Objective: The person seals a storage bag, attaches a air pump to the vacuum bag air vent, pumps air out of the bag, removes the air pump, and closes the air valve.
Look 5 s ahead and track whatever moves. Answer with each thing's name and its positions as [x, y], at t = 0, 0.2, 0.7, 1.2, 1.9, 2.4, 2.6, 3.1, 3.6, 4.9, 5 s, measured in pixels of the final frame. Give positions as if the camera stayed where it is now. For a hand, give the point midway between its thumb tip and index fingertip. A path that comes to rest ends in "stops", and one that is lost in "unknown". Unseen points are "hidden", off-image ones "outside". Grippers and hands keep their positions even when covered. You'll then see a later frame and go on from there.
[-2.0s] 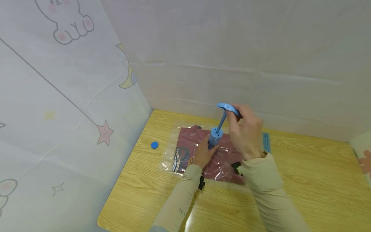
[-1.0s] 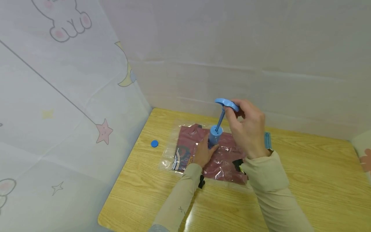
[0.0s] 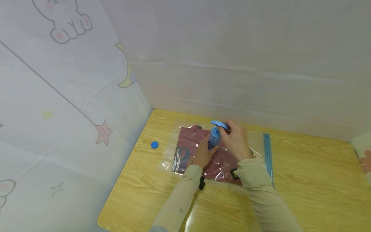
right hand: [224, 126] [223, 128] [222, 128] [223, 128] [234, 109] [233, 107] [232, 107] [225, 122] [222, 129] [235, 106] [236, 105]

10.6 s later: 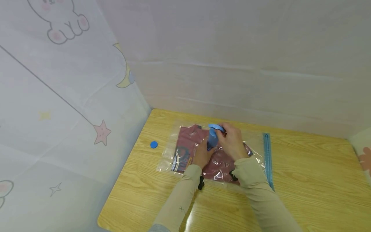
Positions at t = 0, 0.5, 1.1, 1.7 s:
right hand: [220, 129] [222, 127] [227, 112] [232, 102]

